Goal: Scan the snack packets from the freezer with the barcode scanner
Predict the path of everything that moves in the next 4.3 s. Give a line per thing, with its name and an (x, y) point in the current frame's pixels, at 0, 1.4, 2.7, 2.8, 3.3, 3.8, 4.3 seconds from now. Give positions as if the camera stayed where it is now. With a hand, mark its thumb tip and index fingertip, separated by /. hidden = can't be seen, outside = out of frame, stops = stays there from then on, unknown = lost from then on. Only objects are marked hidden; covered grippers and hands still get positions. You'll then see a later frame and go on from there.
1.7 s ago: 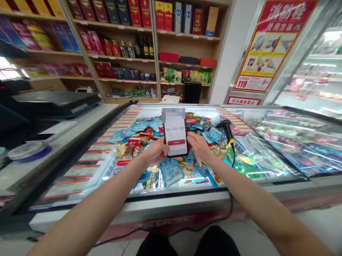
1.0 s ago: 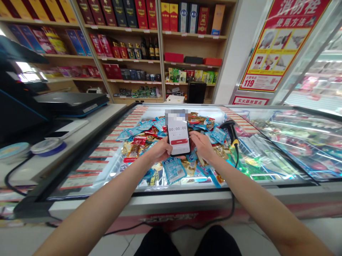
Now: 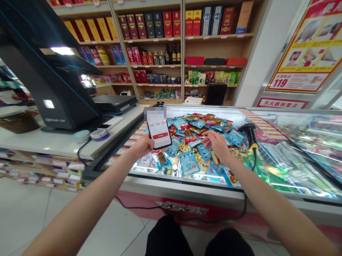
smartphone: (159, 129) (96, 132) hidden hidden hidden hidden hidden
black and yellow barcode scanner: (250, 134) (250, 134) (251, 128) (251, 127) (252, 130) (260, 133) (260, 136)
pile of assorted snack packets: (195, 142) (195, 142) (195, 142) (195, 142) (194, 142) (194, 138) (187, 135)
left hand: (154, 148)/(164, 133) (97, 135)/(98, 128) (117, 132)/(113, 122) (136, 131)/(127, 120) (246, 174)/(243, 161) (211, 160)/(219, 151) (239, 163)/(243, 151)
right hand: (207, 134)/(203, 136) (206, 137)/(202, 139) (241, 122)/(240, 121) (246, 128)/(257, 124) (247, 139)/(247, 141) (254, 140)/(270, 135) (230, 122)/(232, 120)

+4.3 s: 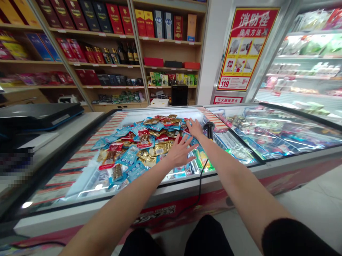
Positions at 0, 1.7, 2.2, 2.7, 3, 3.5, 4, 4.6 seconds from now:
black and yellow barcode scanner: (209, 129) (209, 129) (209, 129) (209, 129) (209, 129) (208, 130) (209, 131) (196, 133)
pile of assorted snack packets: (147, 142) (133, 146) (128, 147) (124, 148) (118, 149) (121, 150) stops
light blue snack packet: hidden (159, 150) (156, 151) (151, 154) (156, 157) (155, 157) (160, 156) (171, 150)
light blue snack packet: hidden hidden hidden hidden (153, 183) (152, 180) (161, 154) (161, 154)
left hand: (196, 157)/(198, 146) (166, 177)/(172, 161) (156, 175)/(163, 162) (149, 188)/(156, 167) (149, 180)/(154, 168) (156, 178)/(158, 158) (157, 171)/(146, 159) (177, 146)/(171, 144)
right hand: (187, 122)/(190, 119) (147, 116)/(150, 118) (132, 124)/(133, 127) (131, 117)/(133, 119) (136, 135)/(134, 125) (200, 136)/(211, 128) (203, 133)/(204, 134) (197, 132)/(197, 137)

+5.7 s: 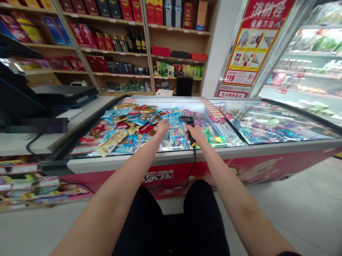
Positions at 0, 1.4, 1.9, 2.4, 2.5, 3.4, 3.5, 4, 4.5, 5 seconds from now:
black and yellow barcode scanner: (189, 123) (186, 122) (196, 120) (212, 122) (210, 123) (179, 127) (178, 128) (179, 123) (180, 122) (182, 122)
light blue snack packet: (173, 121) (168, 117) (176, 118) (190, 124) (192, 128) hidden hidden hidden hidden hidden
light blue snack packet: (163, 132) (163, 132) (163, 132) (163, 132) (163, 132) (162, 133) (163, 132) (166, 124) (168, 123) (169, 122)
left hand: (174, 125)/(171, 121) (168, 121)/(166, 118) (179, 122)/(175, 120) (189, 128)/(188, 125) (187, 127)/(185, 122) (168, 135)/(158, 132) (166, 134)/(160, 132) (164, 127)/(163, 127) (167, 126)/(166, 125) (169, 125)/(168, 124)
right hand: (184, 126)/(187, 126) (183, 127)/(185, 130) (191, 123)/(194, 126) (206, 124)/(209, 127) (205, 126)/(208, 129) (175, 131)/(178, 133) (173, 131)/(177, 133) (175, 127)/(178, 131) (176, 126)/(180, 131) (179, 127)/(182, 130)

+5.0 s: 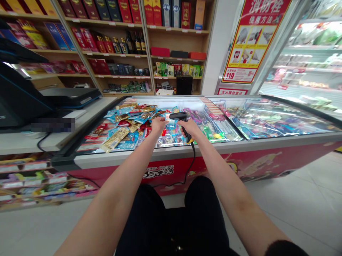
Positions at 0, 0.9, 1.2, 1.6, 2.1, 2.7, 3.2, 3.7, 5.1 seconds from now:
black and yellow barcode scanner: (180, 118) (186, 117) (187, 117) (201, 116) (211, 119) (191, 123) (176, 125) (177, 122) (189, 117)
light blue snack packet: (169, 119) (174, 120) (175, 120) (184, 119) (195, 124) hidden hidden hidden hidden
red and brown snack packet: hidden hidden hidden hidden hidden (169, 122) (160, 130) (158, 128) (172, 124)
left hand: (168, 123)/(167, 121) (173, 122)/(171, 120) (173, 122)/(171, 120) (184, 121)/(180, 120) (190, 125)/(190, 121) (166, 125)/(166, 121) (156, 136)/(155, 129) (160, 128)/(159, 127) (171, 124)/(169, 123)
right hand: (177, 123)/(181, 126) (183, 123)/(187, 126) (183, 123)/(187, 126) (197, 119)/(200, 122) (207, 122)/(210, 125) (187, 126)/(191, 129) (172, 130)/(176, 132) (174, 126)/(177, 130) (186, 121)/(190, 125)

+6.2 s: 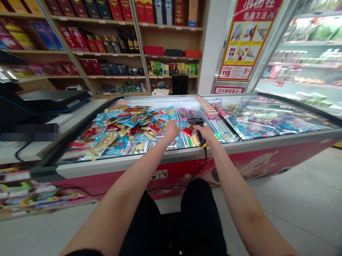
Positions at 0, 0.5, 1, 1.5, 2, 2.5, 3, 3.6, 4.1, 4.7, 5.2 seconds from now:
black and yellow barcode scanner: (197, 124) (177, 126) (169, 128) (166, 126) (167, 125) (169, 125) (178, 124) (199, 122) (199, 122) (179, 123) (173, 126)
blue and brown snack packet: hidden hidden (137, 125) (147, 130) (151, 127) (154, 126) (161, 124) (188, 128) (191, 128) hidden hidden
left hand: (180, 128)/(179, 122) (138, 120)/(135, 117) (139, 131)/(132, 124) (146, 133)/(145, 126) (148, 130)/(147, 126) (151, 129)/(149, 125) (158, 128)/(157, 122) (184, 130)/(180, 126) (190, 132)/(189, 128) (137, 111)/(136, 107) (136, 120)/(138, 119)
right hand: (193, 127)/(197, 131) (175, 130)/(178, 133) (166, 132)/(169, 135) (161, 131)/(166, 134) (164, 131)/(168, 135) (166, 130)/(171, 135) (175, 129)/(179, 133) (195, 124)/(199, 129) (196, 125)/(199, 130) (177, 128)/(180, 131) (171, 130)/(174, 133)

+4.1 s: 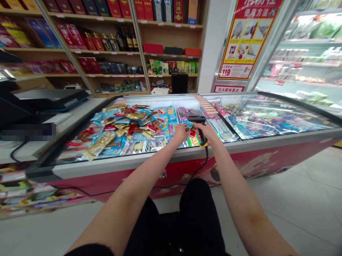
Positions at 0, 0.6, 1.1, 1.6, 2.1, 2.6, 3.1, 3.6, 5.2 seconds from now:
black and yellow barcode scanner: (198, 122) (178, 123) (171, 125) (169, 127) (168, 126) (169, 125) (173, 125) (179, 124) (194, 122)
red snack packet: hidden hidden (133, 118) (139, 127) (140, 121) (150, 116) (155, 116) (161, 117) (175, 129)
left hand: (189, 132)/(188, 127) (135, 111)/(134, 106) (134, 120)/(136, 118) (141, 132)/(133, 124) (143, 123)/(137, 124) (152, 117)/(147, 118) (156, 117)/(152, 117) (163, 116)/(158, 117) (183, 132)/(178, 126)
right hand: (195, 125)/(198, 130) (175, 127)/(179, 131) (169, 130)/(173, 133) (167, 131)/(171, 134) (165, 131)/(169, 133) (167, 132)/(171, 134) (171, 132)/(175, 135) (177, 131)/(182, 135) (190, 129)/(194, 130)

